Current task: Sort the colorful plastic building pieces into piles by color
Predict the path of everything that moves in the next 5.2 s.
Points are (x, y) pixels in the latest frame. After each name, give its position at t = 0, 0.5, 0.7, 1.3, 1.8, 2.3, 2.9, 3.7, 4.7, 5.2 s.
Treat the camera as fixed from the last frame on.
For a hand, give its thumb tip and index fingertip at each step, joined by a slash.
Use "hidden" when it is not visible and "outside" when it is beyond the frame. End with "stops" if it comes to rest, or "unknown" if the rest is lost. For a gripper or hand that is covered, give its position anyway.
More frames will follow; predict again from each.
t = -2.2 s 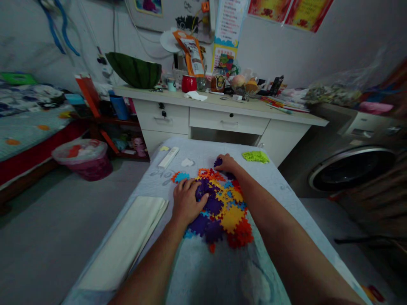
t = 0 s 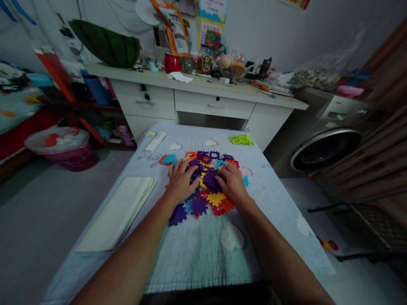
left hand: (198, 178)/(198, 168) (203, 184)/(202, 174) (204, 188)/(200, 171) (194, 181)/(192, 172) (193, 178)/(190, 170) (194, 182)/(192, 178) (202, 184)/(200, 173) (193, 179)/(190, 171) (181, 173)/(186, 171) (174, 170)/(180, 167)
right hand: (217, 177)/(216, 176) (209, 184)/(208, 176) (218, 178)/(216, 174) (223, 174)/(219, 173) (224, 177)/(222, 171) (228, 165)/(226, 161) (229, 178)/(221, 170) (236, 177)/(230, 168) (200, 207)/(197, 186) (190, 210)/(187, 206)

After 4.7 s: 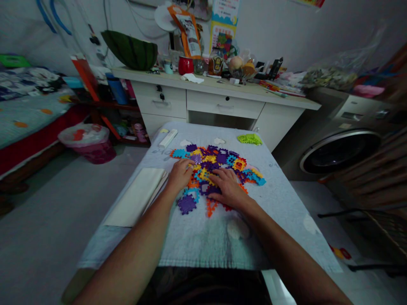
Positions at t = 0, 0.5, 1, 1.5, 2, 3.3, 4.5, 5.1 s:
left hand: (192, 166)/(196, 165) (185, 163)/(190, 162) (186, 161)/(187, 155) (194, 164)/(191, 156) (198, 168)/(193, 157) (203, 169)/(200, 158) (199, 166)/(196, 157) (199, 167)/(196, 157)
right hand: (208, 198)/(206, 179) (199, 200)/(196, 196) (200, 164)/(196, 159) (225, 154)/(220, 150) (239, 157)/(236, 153) (238, 158)/(234, 151) (224, 161)/(218, 157) (245, 136)/(261, 129)

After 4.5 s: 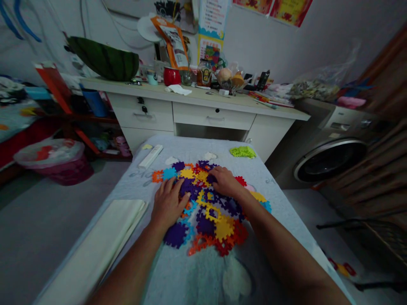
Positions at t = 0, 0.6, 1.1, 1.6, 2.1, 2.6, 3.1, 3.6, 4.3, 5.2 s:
bunch of lime green building pieces: (243, 152) (240, 151) (237, 151) (232, 157) (199, 198) stops
right hand: (217, 183)/(210, 177) (238, 150)/(254, 142) (235, 153)/(242, 148) (232, 166)/(230, 155) (227, 156)/(240, 145) (226, 159)/(232, 150) (234, 159)/(237, 149) (208, 174)/(208, 161) (224, 163)/(223, 158) (223, 170)/(222, 162)

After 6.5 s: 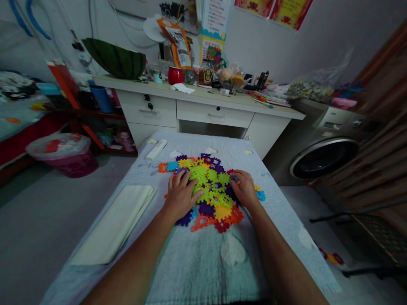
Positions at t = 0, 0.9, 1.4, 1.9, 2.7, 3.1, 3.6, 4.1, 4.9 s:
left hand: (201, 191)/(199, 182) (195, 186)/(196, 179) (210, 200)/(211, 186) (203, 194)/(202, 188) (195, 197)/(195, 198) (186, 172)/(178, 163) (183, 164)/(173, 160) (198, 173)/(197, 165) (186, 242)/(191, 187)
right hand: (232, 181)/(229, 177) (237, 178)/(235, 176) (236, 178)/(233, 176) (213, 201)/(211, 188) (243, 177)/(245, 172) (241, 180)/(247, 176) (235, 182)/(239, 175) (224, 179)/(223, 173) (227, 231)/(231, 188)

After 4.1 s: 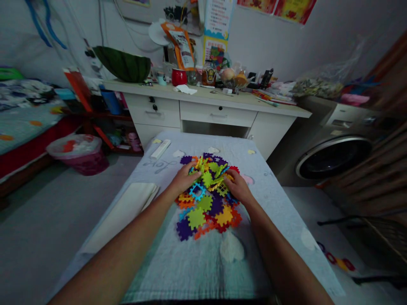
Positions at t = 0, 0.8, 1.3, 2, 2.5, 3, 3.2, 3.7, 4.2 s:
pile of colorful plastic building pieces: (209, 191) (207, 193) (208, 187) (203, 172) (203, 181) (201, 179) (200, 179) (200, 184) (205, 185)
left hand: (199, 172)/(198, 164) (186, 237)/(191, 185) (196, 219)/(197, 184) (195, 174)/(191, 157) (197, 187)/(184, 168) (198, 187)/(186, 166) (198, 188)/(185, 164) (193, 181)/(186, 168) (192, 182)/(180, 166)
right hand: (224, 178)/(224, 172) (226, 229)/(231, 187) (218, 224)/(216, 194) (208, 165)/(210, 154) (204, 149)/(204, 146) (199, 160)/(200, 155) (197, 164)/(196, 159) (212, 173)/(208, 170) (223, 172)/(226, 168)

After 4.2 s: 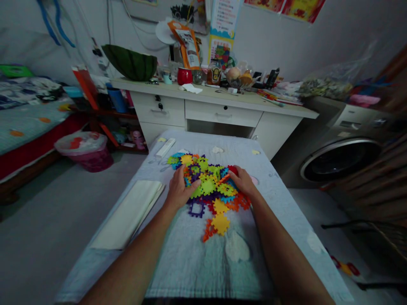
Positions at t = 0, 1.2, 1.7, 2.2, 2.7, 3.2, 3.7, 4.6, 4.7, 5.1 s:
left hand: (198, 181)/(186, 165) (206, 164)/(208, 157) (193, 156)/(186, 154) (212, 171)/(210, 163) (214, 233)/(212, 182) (213, 216)/(215, 186) (214, 186)/(210, 176) (202, 204)/(190, 173) (201, 203)/(191, 173) (209, 188)/(200, 162)
right hand: (229, 172)/(231, 167) (232, 171)/(230, 166) (234, 181)/(237, 171) (232, 183)/(233, 174) (235, 180)/(235, 173) (229, 183)/(230, 173) (228, 167)/(225, 167) (215, 153)/(218, 153) unknown

